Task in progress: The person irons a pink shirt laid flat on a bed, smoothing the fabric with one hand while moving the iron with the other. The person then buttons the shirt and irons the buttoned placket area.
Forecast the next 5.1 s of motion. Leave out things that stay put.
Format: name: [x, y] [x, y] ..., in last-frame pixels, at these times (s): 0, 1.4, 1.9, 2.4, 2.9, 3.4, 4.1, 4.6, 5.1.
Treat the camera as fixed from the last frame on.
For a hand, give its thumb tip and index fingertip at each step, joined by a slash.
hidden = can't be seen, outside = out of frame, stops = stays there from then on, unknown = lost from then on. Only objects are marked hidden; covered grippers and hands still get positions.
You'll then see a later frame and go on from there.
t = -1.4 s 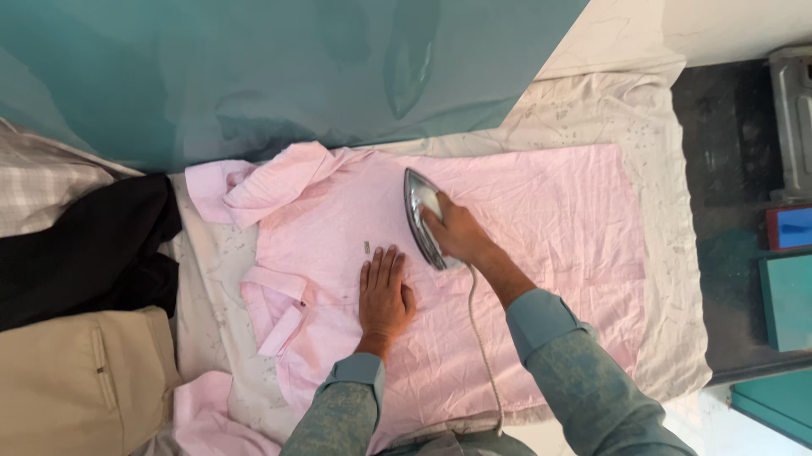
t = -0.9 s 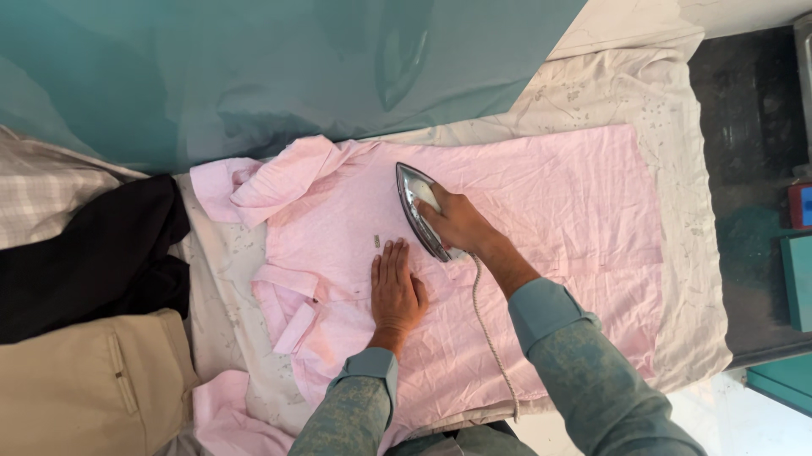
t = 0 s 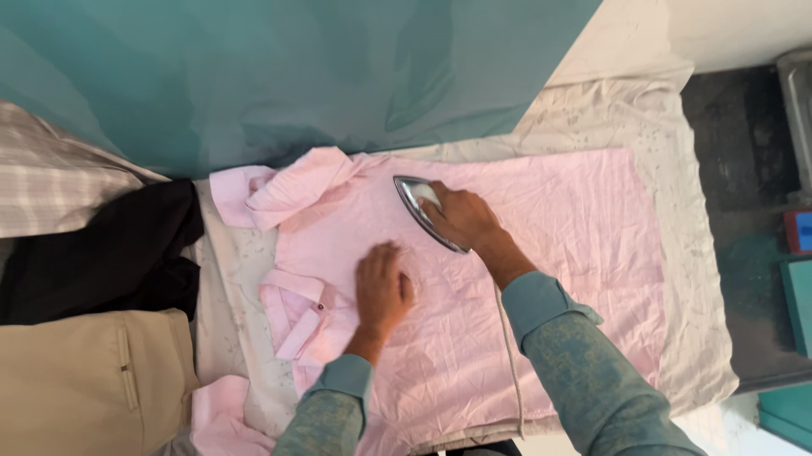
chrome and white corded iron: [429, 210] [430, 205] [428, 215] [428, 210] [458, 232] [463, 234] [478, 223] [527, 208] [434, 235]
left hand: [403, 277]/[397, 247] [382, 249]/[367, 215] [382, 252]/[367, 218] [379, 256]/[364, 221] [371, 256]/[364, 219] [374, 254]/[361, 218] stops
right hand: [425, 203]/[434, 189] [422, 203]/[433, 187] [419, 217]/[424, 197] [422, 214]/[431, 194] [447, 259]/[440, 236] [443, 260]/[449, 240] [451, 233]/[478, 218] [529, 190]/[537, 195] [434, 219]/[440, 220]

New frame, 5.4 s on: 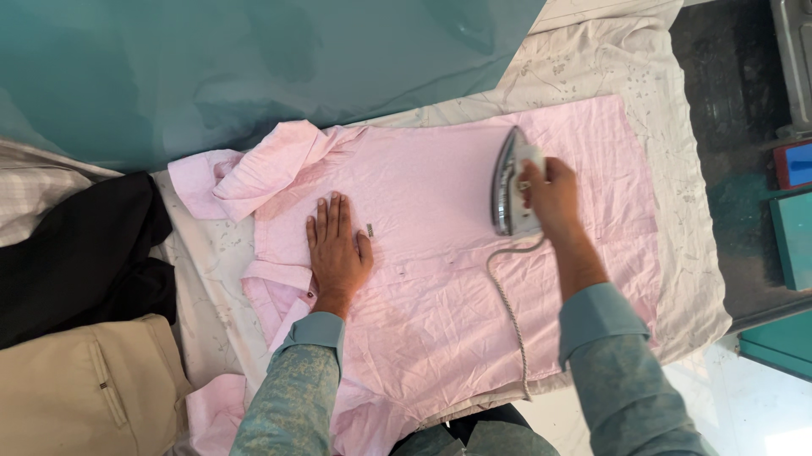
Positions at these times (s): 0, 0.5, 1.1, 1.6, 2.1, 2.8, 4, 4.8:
chrome and white corded iron: [516, 185] [430, 201] [481, 212] [415, 199] [415, 199] [449, 218] [464, 206] [475, 171]
left hand: [360, 235]/[342, 197] [361, 236]/[344, 197] [363, 232]/[346, 194] [360, 233]/[342, 194] [362, 215]/[353, 183] [460, 237]/[478, 213] [495, 216]/[477, 206] [503, 162]/[481, 158]
right hand: [527, 162]/[525, 168] [430, 190]/[445, 181] [497, 201]/[487, 192] [485, 220]/[491, 204] [507, 256]/[558, 238] [509, 259]/[557, 240] stops

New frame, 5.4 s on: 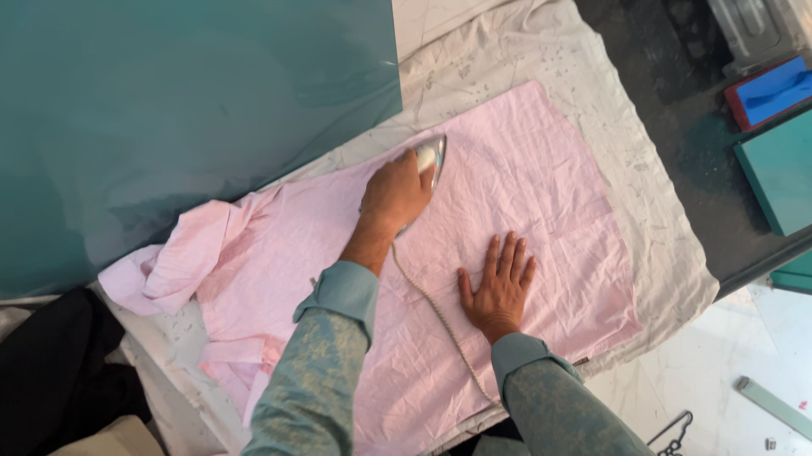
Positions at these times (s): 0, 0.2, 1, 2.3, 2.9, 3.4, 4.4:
chrome and white corded iron: [415, 180] [423, 195] [433, 167] [456, 164] [458, 167] [455, 189] [444, 209]
left hand: [432, 168]/[414, 168] [446, 190]/[431, 180] [452, 152]/[432, 153] [484, 155]/[464, 145] [487, 163]/[472, 148] [489, 209]/[475, 196] [469, 201]/[447, 198]
right hand: [462, 272]/[498, 239] [463, 270]/[499, 237] [461, 271]/[498, 236] [488, 264]/[519, 230] [533, 244]/[563, 212] stops

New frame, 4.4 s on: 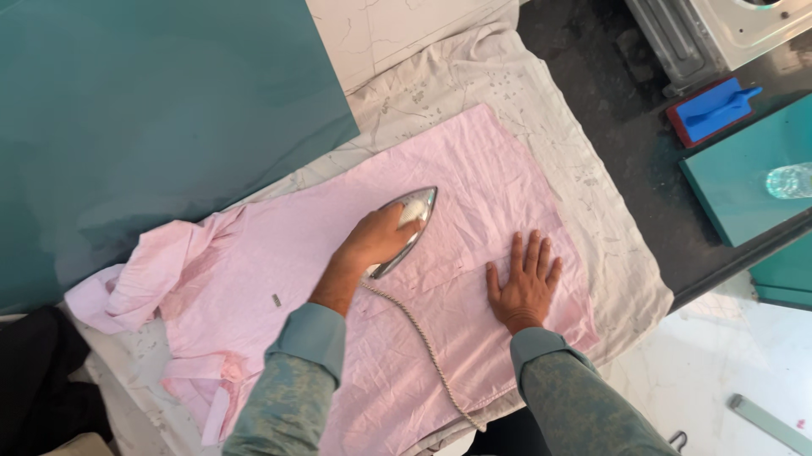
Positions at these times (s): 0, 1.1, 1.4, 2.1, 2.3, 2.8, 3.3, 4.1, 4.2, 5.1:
chrome and white corded iron: [401, 229] [399, 222] [399, 222] [460, 194] [501, 174] [460, 202] [476, 177] [476, 180] stops
left hand: [422, 222]/[403, 219] [356, 267]/[340, 238] [357, 267]/[338, 238] unknown
right hand: [493, 267]/[521, 236] [495, 264]/[522, 231] [460, 230]/[464, 217] [461, 185]/[466, 188] [505, 158]/[508, 165] [462, 192]/[474, 174] [481, 157]/[478, 173] [499, 116]/[486, 109] [498, 116]/[489, 110] [463, 174]/[477, 168]

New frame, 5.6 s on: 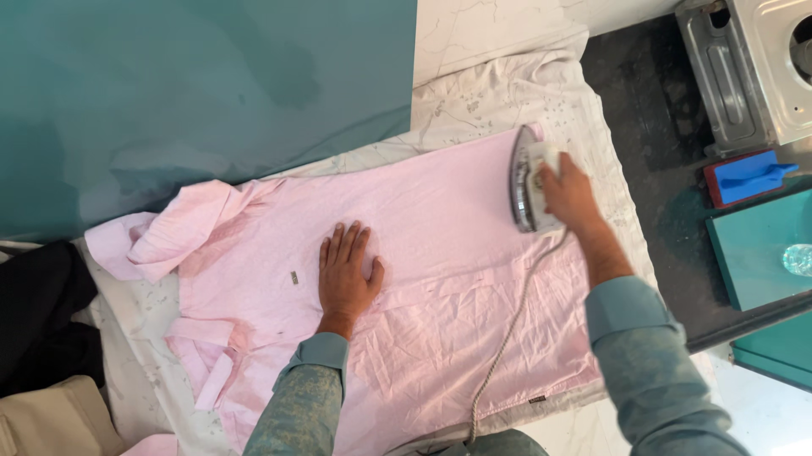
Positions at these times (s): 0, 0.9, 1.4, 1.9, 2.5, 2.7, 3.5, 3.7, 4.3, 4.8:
chrome and white corded iron: [534, 181] [452, 210] [545, 185] [411, 242] [564, 203] [584, 193] [509, 267] [458, 246] [467, 243] [527, 228]
right hand: [541, 165]/[547, 162] [453, 202]/[466, 189] [550, 169]/[551, 175] [411, 238]/[422, 219] [576, 188]/[579, 189] [596, 187]/[596, 187] [490, 281]/[503, 261] [434, 265]/[452, 252] [443, 264]/[459, 248] [505, 253]/[522, 231]

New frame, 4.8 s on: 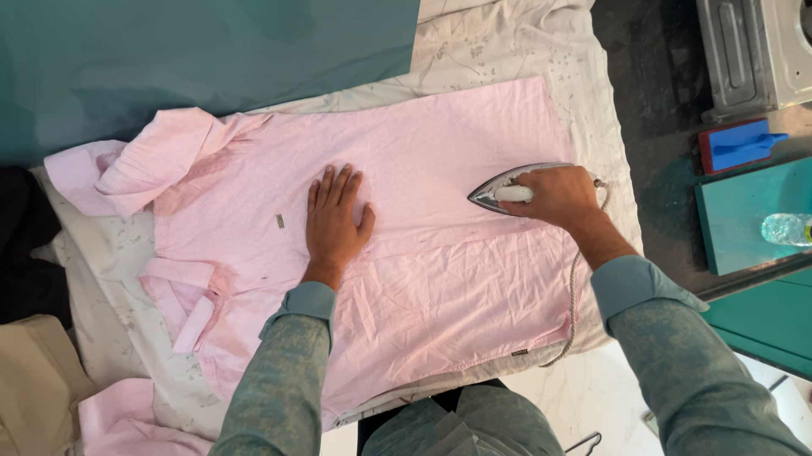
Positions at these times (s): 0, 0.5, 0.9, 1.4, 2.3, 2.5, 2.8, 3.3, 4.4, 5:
chrome and white corded iron: [527, 190] [519, 192] [513, 188] [414, 209] [417, 195] [417, 182] [403, 194] [385, 216] [368, 225] [354, 216]
left hand: [366, 208]/[358, 174] [315, 257]/[299, 221] [314, 259]/[295, 223] [313, 259]/[294, 223] [313, 259]/[293, 223] [314, 260]/[295, 224] [313, 261]/[292, 224] [304, 263]/[287, 226] [307, 264]/[288, 225] [310, 265]/[280, 229]
right hand: [505, 211]/[523, 190] [498, 209]/[516, 190] [491, 204]/[511, 184] [392, 234]/[406, 219] [392, 216]/[413, 192] [389, 200]/[413, 181] [380, 210]/[393, 192] [364, 241]/[372, 223] [353, 258]/[355, 233] [331, 244]/[339, 226]

